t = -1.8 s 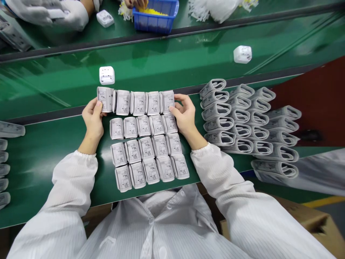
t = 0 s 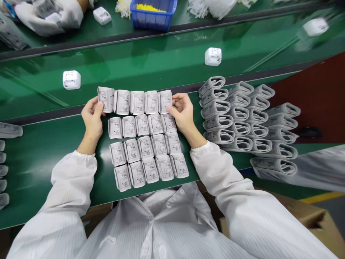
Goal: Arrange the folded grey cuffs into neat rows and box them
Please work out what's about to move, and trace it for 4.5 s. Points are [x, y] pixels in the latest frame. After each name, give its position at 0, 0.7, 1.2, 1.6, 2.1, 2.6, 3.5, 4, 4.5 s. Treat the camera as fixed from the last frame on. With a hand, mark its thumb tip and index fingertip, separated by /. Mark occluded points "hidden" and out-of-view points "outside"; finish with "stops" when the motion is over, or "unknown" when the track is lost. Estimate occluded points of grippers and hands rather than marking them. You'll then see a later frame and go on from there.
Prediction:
row of five folded grey cuffs: [137, 101] [137, 102] [137, 102] [137, 102] [139, 106] [144, 104] stops
left hand: [100, 101]/[101, 97] [100, 101]/[101, 97] [101, 102]/[101, 98] [101, 102]/[101, 98] [112, 108]/[105, 104] [109, 107]/[113, 121] [114, 116]/[115, 115] [114, 112]/[113, 113] [111, 112]/[113, 115]
right hand: [165, 107]/[172, 98] [169, 103]/[171, 100] [168, 103]/[170, 101] [169, 105]/[172, 100] [166, 106]/[171, 101] [167, 106]/[176, 118] [175, 104]/[181, 118] stops

